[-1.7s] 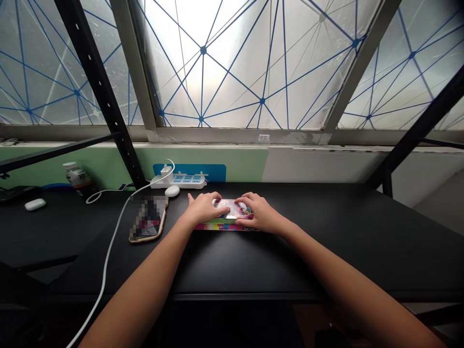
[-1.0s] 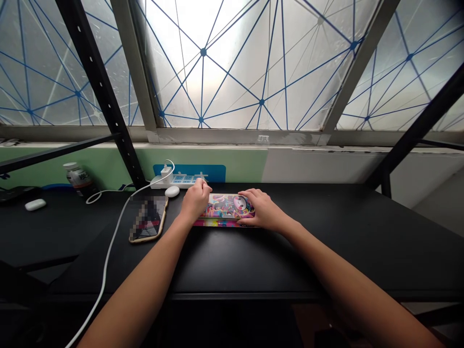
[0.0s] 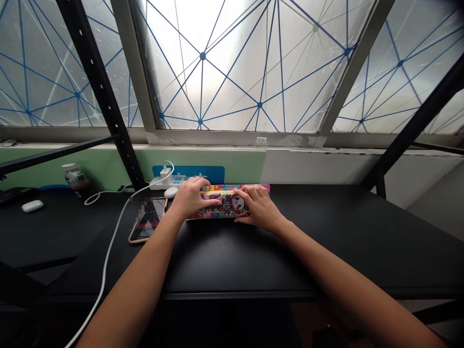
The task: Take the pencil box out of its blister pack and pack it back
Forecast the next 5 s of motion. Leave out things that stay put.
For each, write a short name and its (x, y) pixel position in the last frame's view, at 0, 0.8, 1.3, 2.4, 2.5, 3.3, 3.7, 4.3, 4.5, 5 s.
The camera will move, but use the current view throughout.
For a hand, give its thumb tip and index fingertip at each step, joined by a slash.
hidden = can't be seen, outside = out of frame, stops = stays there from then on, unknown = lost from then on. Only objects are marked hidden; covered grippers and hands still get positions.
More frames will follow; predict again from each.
green cartoon pencil box: hidden hidden hidden hidden (220, 203) (224, 202) stops
clear plastic blister tray: hidden hidden hidden (192, 203) (216, 205) (224, 203) (225, 199) (231, 201) stops
colorful printed backing card: (228, 201) (236, 205) (234, 207) (255, 204) (262, 200) (303, 211) (277, 217) (231, 226) stops
left hand: (220, 202)/(210, 187) (225, 214)/(220, 206) (230, 218)/(223, 194) (234, 215)/(226, 191) (236, 213)/(228, 192) (220, 205)/(217, 195) (220, 201)/(218, 195) (224, 202)/(225, 197) stops
right hand: (235, 218)/(233, 190) (241, 218)/(229, 209) (230, 230)/(222, 207) (248, 217)/(245, 205) (230, 224)/(228, 201) (274, 210)/(259, 201) (256, 221)/(241, 215) (199, 245)/(193, 227) (199, 242)/(192, 225) (197, 239)/(195, 225)

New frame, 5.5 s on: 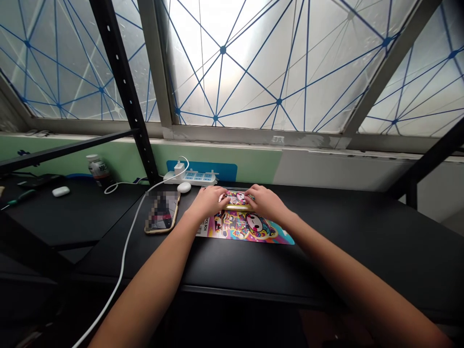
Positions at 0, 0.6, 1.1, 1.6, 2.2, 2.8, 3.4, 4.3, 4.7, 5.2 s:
green cartoon pencil box: (236, 200) (235, 197) (248, 220) (248, 231) (250, 235) (251, 229) (248, 228) stops
left hand: (230, 199)/(230, 195) (226, 196)/(220, 180) (224, 222)/(230, 212) (219, 245)/(213, 215) (221, 248)/(206, 207) (220, 238)/(213, 220) (219, 233)/(212, 215) (221, 244)/(209, 209) (221, 242)/(218, 221) (212, 243)/(211, 213)
right hand: (244, 198)/(243, 198) (244, 204)/(248, 191) (274, 227)/(272, 218) (273, 254)/(269, 224) (285, 214)/(275, 223) (277, 244)/(272, 220) (277, 224)/(283, 231) (239, 219)/(240, 218) (240, 209)/(242, 210) (283, 248)/(276, 233)

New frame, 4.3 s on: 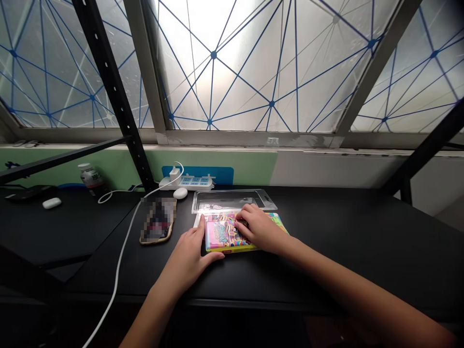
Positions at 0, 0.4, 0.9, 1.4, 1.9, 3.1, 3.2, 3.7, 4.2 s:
green cartoon pencil box: (241, 233) (243, 232) (243, 233) (247, 233) (249, 237) (238, 191) (235, 190) (230, 202) (232, 202)
colorful printed backing card: (218, 215) (218, 215) (218, 215) (218, 215) (218, 215) (218, 215) (218, 215) (218, 215) (243, 227)
left hand: (220, 251)/(206, 215) (219, 250)/(215, 227) (210, 250)/(208, 219) (199, 231)/(208, 225) (210, 246)/(209, 226) (219, 199)/(207, 181) (218, 197)/(207, 182) (221, 208)/(215, 200) (238, 197)/(233, 191)
right hand: (237, 224)/(238, 223) (238, 214)/(239, 215) (283, 253)/(275, 238) (281, 267)/(267, 239) (288, 275)/(277, 218) (262, 207)/(258, 188) (257, 203)/(253, 186) (252, 206)/(247, 197) (232, 252)/(222, 227)

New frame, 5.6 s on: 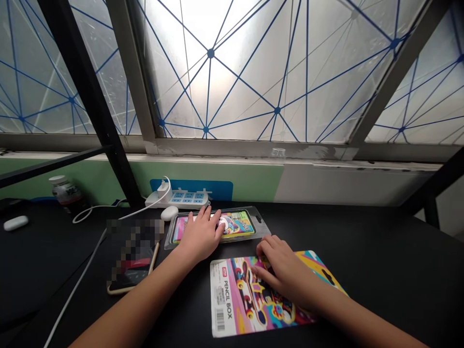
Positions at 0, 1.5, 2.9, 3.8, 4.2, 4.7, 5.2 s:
green cartoon pencil box: (218, 226) (226, 238) (237, 253) hidden hidden (256, 235) (242, 246)
clear plastic blister tray: (218, 227) (226, 234) (249, 269) hidden hidden (263, 242) (248, 253)
colorful printed backing card: (272, 292) (310, 243) (314, 269) (263, 273) (259, 270) (283, 259) (269, 266)
left hand: (224, 223)/(220, 211) (232, 233)/(234, 224) (230, 218)/(232, 220) (222, 214)/(228, 215) (243, 246)/(239, 231) (244, 242)/(242, 240) (244, 269)/(241, 231)
right hand: (254, 265)/(259, 260) (289, 223)/(298, 233) (279, 242)/(284, 242) (225, 248)/(228, 232) (264, 236)/(269, 239) (267, 244)/(271, 243) (256, 271)/(247, 268)

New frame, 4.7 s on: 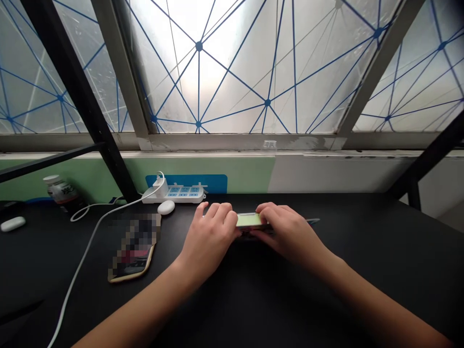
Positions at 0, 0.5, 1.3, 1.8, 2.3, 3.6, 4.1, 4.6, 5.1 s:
green cartoon pencil box: (246, 220) (235, 232) (240, 230) (238, 226) (236, 222) hidden hidden hidden hidden
clear plastic blister tray: (246, 220) (237, 234) (240, 233) (238, 229) (236, 224) hidden hidden hidden hidden
colorful printed backing card: (257, 226) (251, 238) (244, 249) (234, 223) (237, 211) (245, 228) (244, 229) (242, 228) (247, 230)
left hand: (236, 227)/(234, 225) (237, 252)/(233, 218) (235, 249)/(232, 213) (227, 242)/(226, 204) (222, 234)/(225, 207) (232, 250)/(223, 213) stops
right hand: (257, 228)/(260, 227) (248, 254)/(240, 251) (247, 247)/(242, 218) (246, 241)/(241, 211) (244, 233)/(247, 216) (237, 263)/(223, 233) (237, 270)/(224, 236) (259, 269)/(245, 237) (234, 260)/(228, 231)

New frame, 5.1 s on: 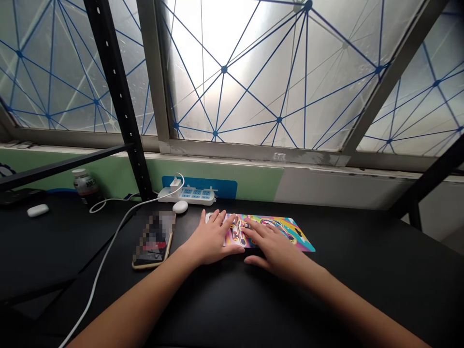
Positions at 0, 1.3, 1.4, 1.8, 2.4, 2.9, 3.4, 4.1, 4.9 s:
green cartoon pencil box: hidden (236, 232) (230, 231) (232, 228) (228, 225) (237, 217) stops
clear plastic blister tray: hidden (233, 231) (230, 233) (231, 229) (227, 226) (239, 218) (240, 217) (241, 220) (238, 228)
colorful printed backing card: (259, 233) (295, 235) (290, 233) (298, 233) (322, 243) (249, 253) stops
left hand: (245, 250)/(235, 216) (254, 248)/(247, 220) (256, 254)/(248, 223) (249, 246)/(243, 222) (231, 227)/(235, 218) (242, 217)/(243, 213) (240, 221)/(235, 212) (236, 222)/(233, 213) (227, 217)/(224, 199)
right hand: (247, 259)/(241, 232) (272, 247)/(262, 230) (263, 248)/(253, 228) (266, 241)/(252, 227) (298, 246)/(275, 230) (215, 284)/(208, 264) (223, 264)/(218, 267) (257, 220)/(255, 211) (256, 222)/(258, 210)

